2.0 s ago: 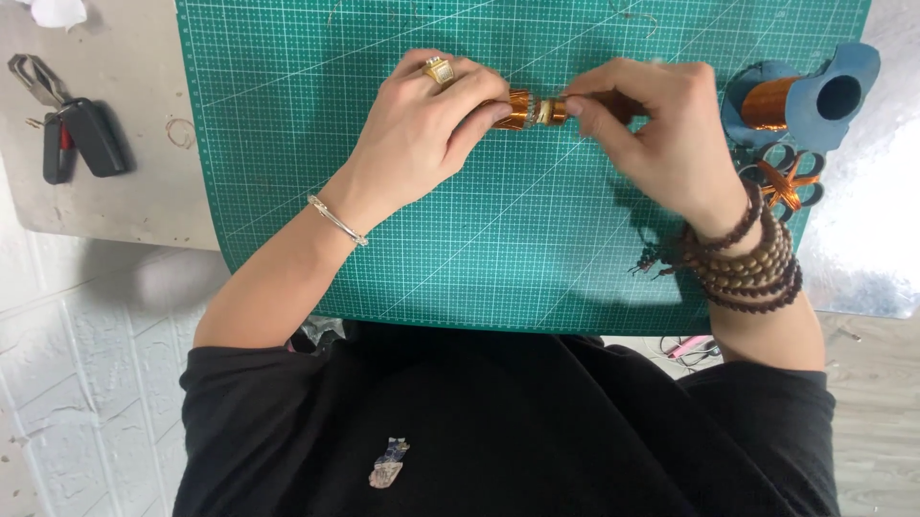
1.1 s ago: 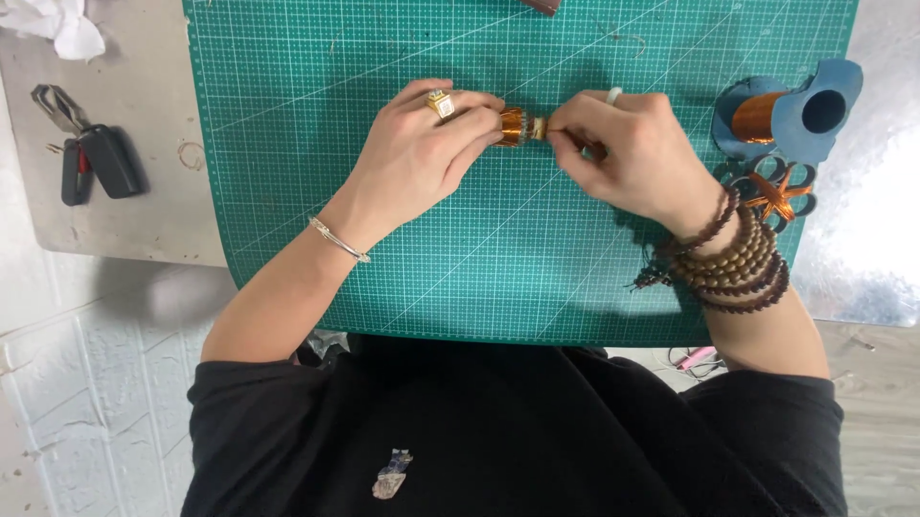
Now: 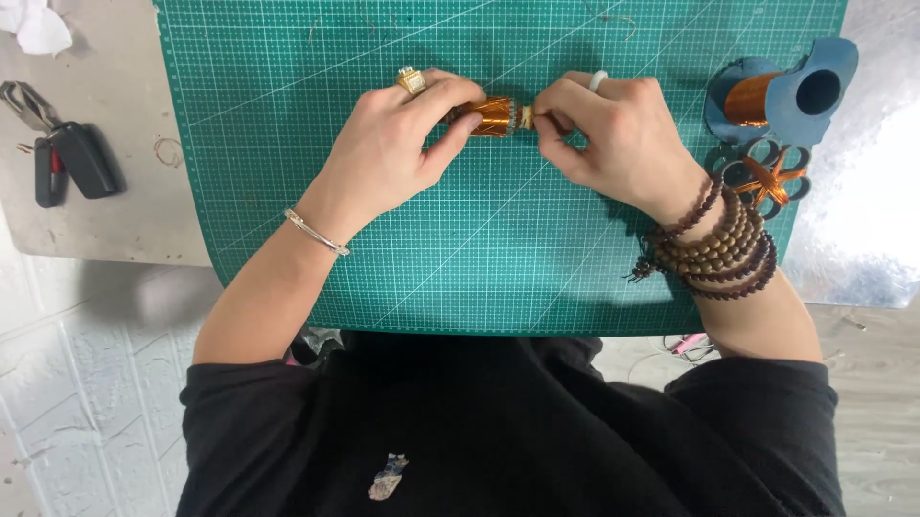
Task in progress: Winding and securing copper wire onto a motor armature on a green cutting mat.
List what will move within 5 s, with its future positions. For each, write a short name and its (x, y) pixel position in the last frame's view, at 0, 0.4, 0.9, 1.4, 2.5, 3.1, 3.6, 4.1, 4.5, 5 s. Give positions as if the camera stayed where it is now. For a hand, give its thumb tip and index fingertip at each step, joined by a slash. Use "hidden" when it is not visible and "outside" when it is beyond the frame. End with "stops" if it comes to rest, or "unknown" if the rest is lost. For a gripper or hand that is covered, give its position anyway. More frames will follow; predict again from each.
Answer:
left hand: (476, 117)/(479, 101) (473, 114)/(478, 99) (474, 115)/(476, 101) (448, 103)/(465, 97) (473, 141)/(475, 100) stops
right hand: (544, 110)/(545, 119) (525, 112)/(531, 114) (525, 114)/(528, 117) (531, 111)/(536, 117) (527, 111)/(532, 117) (529, 107)/(532, 112) (526, 105)/(530, 114) (526, 110)/(529, 115) (533, 105)/(534, 109) (582, 72)/(589, 83)

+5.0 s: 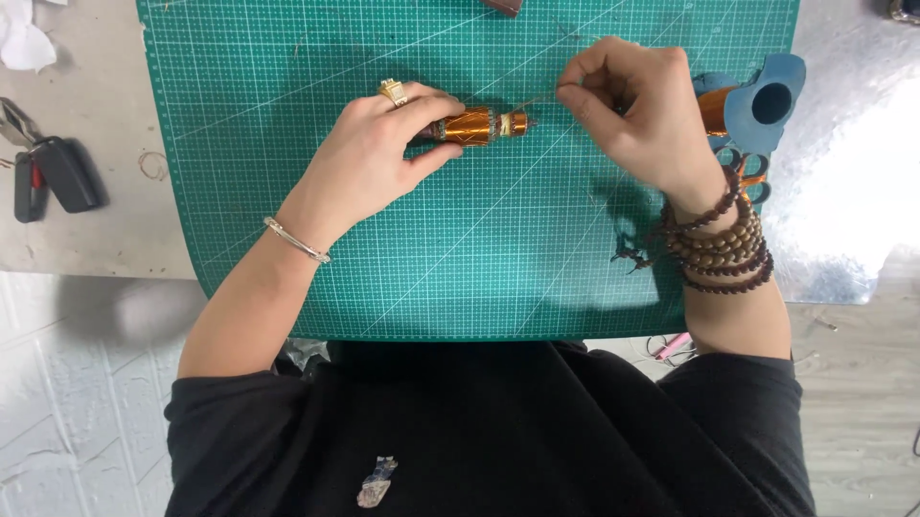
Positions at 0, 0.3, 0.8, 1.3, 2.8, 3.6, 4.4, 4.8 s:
left hand: (459, 152)/(459, 114) (458, 149)/(459, 112) (460, 154)/(463, 113) (472, 141)/(477, 137) (457, 133)/(464, 114) (443, 123)/(454, 117) (453, 144)/(456, 113) (456, 146)/(455, 112)
right hand: (560, 85)/(567, 96) (602, 59)/(606, 68) (596, 57)/(591, 68) (537, 84)/(523, 92) (514, 124)/(515, 125) (515, 122)/(515, 126) (522, 120)/(520, 123) (530, 114)/(530, 118)

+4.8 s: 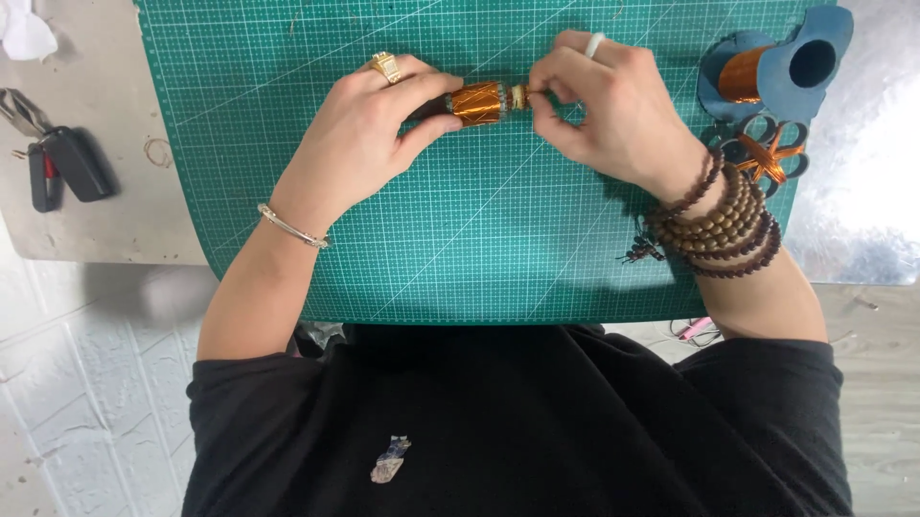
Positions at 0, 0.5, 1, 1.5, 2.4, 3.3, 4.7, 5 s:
right hand: (537, 85)/(537, 90) (526, 91)/(532, 97) (522, 91)/(527, 95) (518, 96)/(520, 100) (526, 91)/(528, 97) (523, 91)/(527, 101) (523, 97)/(527, 97) (525, 95)/(534, 92)

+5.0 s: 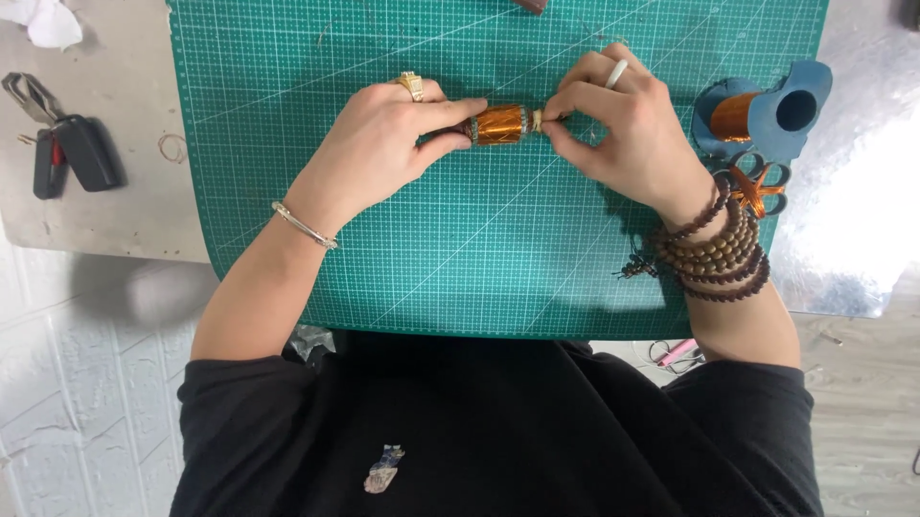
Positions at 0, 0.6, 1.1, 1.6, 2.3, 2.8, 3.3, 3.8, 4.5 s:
copper-wound motor armature: (499, 125) (501, 126) (500, 123) (500, 123) (501, 123) (499, 121) (498, 123) (497, 122) (499, 95)
left hand: (465, 140)/(484, 103) (466, 141)/(485, 103) (466, 139)/(482, 101) (466, 138)/(481, 104) (466, 138)/(481, 102) (465, 137)/(481, 101) (466, 139)/(481, 103) (467, 141)/(481, 101) (510, 150)/(509, 138)
right hand: (540, 119)/(550, 117) (546, 119)/(550, 120) (548, 123)/(552, 123) (542, 121)/(547, 125) (550, 115)/(553, 118) (562, 104)/(566, 108) (543, 116)/(549, 118) (613, 55)/(616, 76) (517, 149)/(525, 141)

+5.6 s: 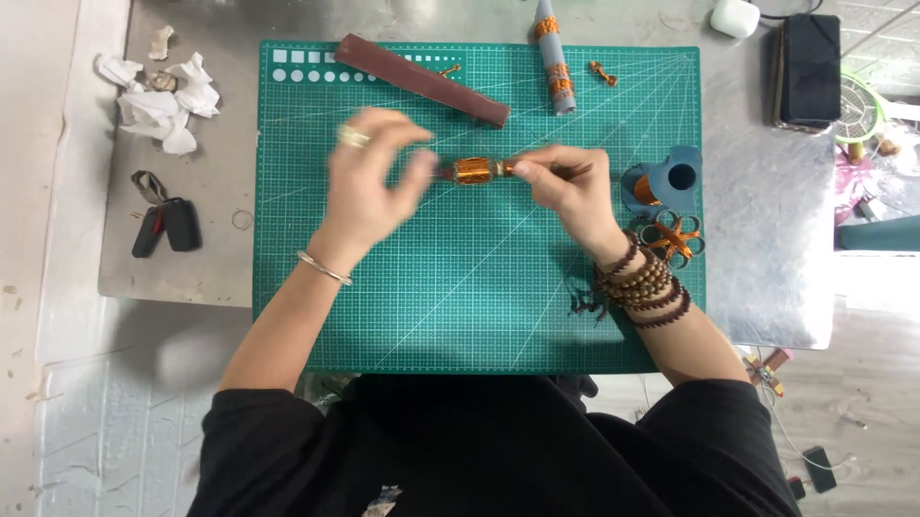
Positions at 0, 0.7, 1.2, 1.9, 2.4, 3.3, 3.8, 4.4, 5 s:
left hand: (428, 150)/(425, 137) (478, 165)/(474, 175) (308, 129)/(314, 149) (454, 156)/(457, 165) (442, 136)/(446, 142) (442, 145)/(445, 148) (430, 133)/(441, 138) (435, 132)/(444, 135) (441, 131)/(450, 132)
right hand: (519, 166)/(514, 165) (506, 182)/(494, 187) (529, 159)/(515, 167) (522, 159)/(513, 162) (509, 164)/(508, 168) (524, 164)/(507, 174) (540, 142)/(516, 174) (505, 178)/(506, 162) (497, 188)/(501, 165)

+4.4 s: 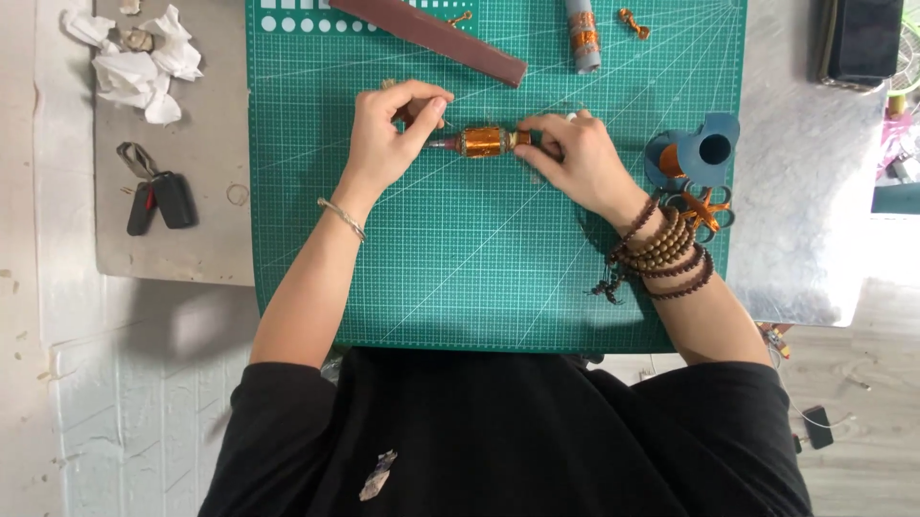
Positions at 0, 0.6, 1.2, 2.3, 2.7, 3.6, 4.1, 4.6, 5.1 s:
left hand: (443, 99)/(454, 103) (450, 99)/(460, 99) (445, 113)/(446, 129) (450, 136)/(446, 149) (450, 138)/(447, 149) (447, 131)/(449, 144) stops
right hand: (519, 150)/(520, 131) (510, 162)/(515, 135) (503, 176)/(516, 151) (501, 178)/(508, 149) (503, 178)/(508, 150) (511, 168)/(510, 165) (507, 161)/(507, 158) (517, 148)/(522, 161) (521, 155)/(531, 164)

